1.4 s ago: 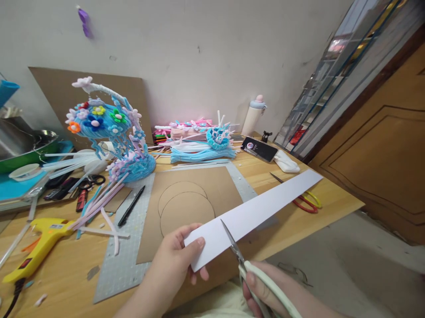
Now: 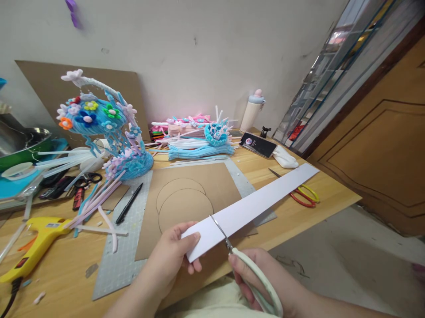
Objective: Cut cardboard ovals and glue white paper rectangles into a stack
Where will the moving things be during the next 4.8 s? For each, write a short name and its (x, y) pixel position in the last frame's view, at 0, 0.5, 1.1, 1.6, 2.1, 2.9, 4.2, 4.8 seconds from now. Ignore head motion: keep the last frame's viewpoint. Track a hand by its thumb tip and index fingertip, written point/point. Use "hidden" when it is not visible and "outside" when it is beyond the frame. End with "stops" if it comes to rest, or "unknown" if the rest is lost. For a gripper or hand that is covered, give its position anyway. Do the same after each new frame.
pale green-handled scissors: (233, 253) (236, 246) (227, 189) (228, 189) (223, 191) (234, 186) (236, 208) (241, 191)
long white paper strip: (252, 205) (271, 194) (271, 194) (271, 194) (271, 194) (271, 194) (272, 194) (275, 188)
small white paper rectangle: hidden (180, 211) (182, 206) (185, 202) (185, 201) (187, 200) (187, 197) (180, 192)
left hand: (204, 233)/(205, 228) (181, 207)/(175, 202) (181, 214)/(178, 198) (182, 210)/(181, 194) (183, 210)/(178, 193) (181, 209)/(177, 190) (204, 222)/(199, 196) (186, 197)/(181, 190)
right hand: (223, 249)/(237, 279) (226, 248)/(240, 267) (217, 194)/(224, 205) (219, 193)/(222, 208) (213, 196)/(213, 208) (224, 192)/(224, 204) (250, 213)/(238, 206) (239, 200)/(239, 193)

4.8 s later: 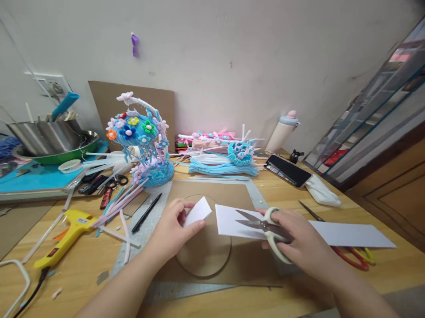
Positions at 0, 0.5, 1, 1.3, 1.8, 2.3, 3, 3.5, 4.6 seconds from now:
pale green-handled scissors: (267, 227) (248, 235) (244, 237) (242, 237) (243, 235) (220, 242) (217, 219) (217, 219) (220, 225)
long white paper strip: (311, 231) (300, 237) (293, 237) (292, 238) (289, 235) (290, 246) (288, 241) stops
small white paper rectangle: (199, 213) (197, 230) (194, 231) (195, 229) (193, 227) (201, 226) (201, 224) (204, 226) (203, 234)
left hand: (204, 221)/(200, 210) (216, 251)/(205, 213) (214, 249)/(204, 214) (214, 247)/(203, 215) (212, 242)/(201, 213) (201, 225)/(197, 222) (194, 225)/(200, 214) (194, 227)/(203, 220) (205, 236)/(206, 212)
right hand: (264, 237)/(264, 228) (252, 245)/(249, 235) (249, 247)/(245, 239) (248, 246)/(244, 237) (240, 246)/(241, 234) (237, 241)/(229, 243) (223, 227)/(222, 227) (223, 226)/(221, 225) (227, 235)/(224, 234)

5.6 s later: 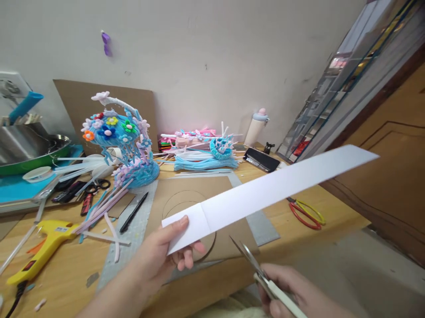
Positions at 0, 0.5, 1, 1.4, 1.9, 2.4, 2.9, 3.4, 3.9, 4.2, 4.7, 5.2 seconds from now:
pale green-handled scissors: (208, 239) (211, 261) (205, 248) (205, 252) (206, 255) (206, 254) (207, 255) (208, 258) (206, 261) (204, 258) (202, 260) (217, 243)
long white paper strip: (272, 188) (215, 200) (212, 198) (214, 202) (211, 206) (212, 206) (212, 205) (209, 213) (209, 213) (210, 214) (210, 215) (223, 201)
small white paper rectangle: (187, 227) (168, 246) (168, 241) (169, 247) (171, 247) (171, 248) (172, 248) (171, 251) (171, 252) (170, 254) (169, 254) (162, 225)
left hand: (191, 217)/(200, 228) (173, 233)/(182, 239) (175, 228)/(183, 238) (176, 234)/(182, 246) (179, 234)/(184, 245) (179, 235)/(185, 247) (181, 236)/(186, 247) (179, 238)/(187, 251) (178, 240)/(185, 252) (179, 242)/(186, 256) (178, 243)/(184, 258) (166, 221)/(170, 228)

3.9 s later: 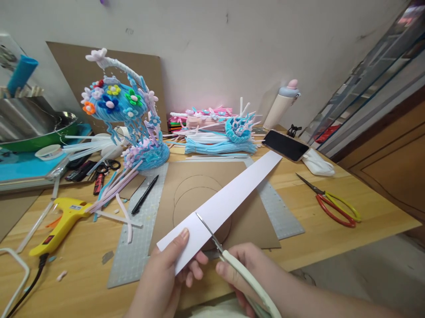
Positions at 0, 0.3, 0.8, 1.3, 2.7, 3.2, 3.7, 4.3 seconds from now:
pale green-handled scissors: (223, 253) (222, 251) (218, 251) (235, 234) (257, 227) (266, 215) (260, 206) (261, 208)
long white paper strip: (226, 201) (227, 202) (226, 203) (243, 189) (249, 186) (243, 190) (246, 189) (280, 153)
small white paper rectangle: (184, 241) (183, 243) (182, 243) (174, 211) (218, 216) (214, 218) (212, 233) (218, 219)
left hand: (192, 228)/(199, 242) (193, 231)/(201, 247) (192, 231)/(198, 247) (178, 208)/(182, 215) (221, 228)/(212, 209) (214, 229)/(206, 210) (211, 237)/(203, 215) (216, 232)/(206, 211)
right hand: (213, 259)/(226, 282) (214, 253)/(224, 281) (204, 256)/(219, 281) (221, 236)/(233, 263) (255, 221)/(253, 251) (251, 222)/(249, 237) (241, 214)/(244, 215) (235, 212)/(241, 218)

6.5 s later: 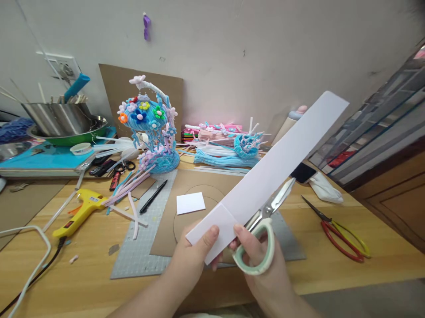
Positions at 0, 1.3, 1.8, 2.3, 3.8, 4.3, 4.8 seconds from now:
pale green-handled scissors: (263, 217) (230, 262) (226, 262) (225, 258) (251, 222) (266, 223) (281, 221)
long white paper strip: (269, 175) (237, 207) (231, 209) (228, 218) (244, 205) (248, 202) (265, 185)
small white paper rectangle: (212, 232) (192, 241) (190, 241) (192, 245) (195, 198) (228, 219) (219, 224)
left hand: (218, 224)/(223, 234) (200, 231)/(197, 252) (196, 230)/(196, 253) (200, 234)/(195, 261) (198, 210)/(192, 192) (230, 231)/(219, 220) (222, 236)/(214, 218)
right hand: (235, 226)/(240, 235) (231, 279)/(232, 294) (221, 267)/(229, 291) (220, 261)/(226, 286) (239, 221)/(236, 234) (253, 222)/(252, 233) (261, 226)/(261, 226)

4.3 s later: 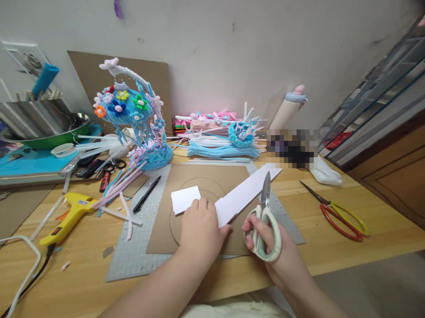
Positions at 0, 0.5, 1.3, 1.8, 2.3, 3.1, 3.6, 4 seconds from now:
pale green-handled scissors: (263, 213) (279, 211) (237, 238) (237, 239) (234, 239) (258, 256) (249, 246) (244, 247)
long white paper strip: (244, 193) (260, 174) (298, 146) (294, 147) (292, 137) (290, 165) (281, 172) (271, 173)
small white paper rectangle: (224, 211) (214, 218) (206, 225) (206, 226) (205, 226) (210, 245) (201, 233) (191, 238)
left hand: (227, 223)/(216, 213) (218, 231)/(209, 213) (213, 243)/(205, 217) (211, 244)/(205, 218) (216, 245)/(204, 220) (199, 229)/(215, 232) (196, 213)/(216, 225) (192, 219)/(207, 231)
right hand: (250, 214)/(249, 224) (258, 217)/(259, 216) (214, 240)/(211, 206) (214, 243)/(208, 208) (211, 247)/(205, 205) (228, 264)/(209, 214) (222, 241)/(213, 202) (222, 252)/(214, 220)

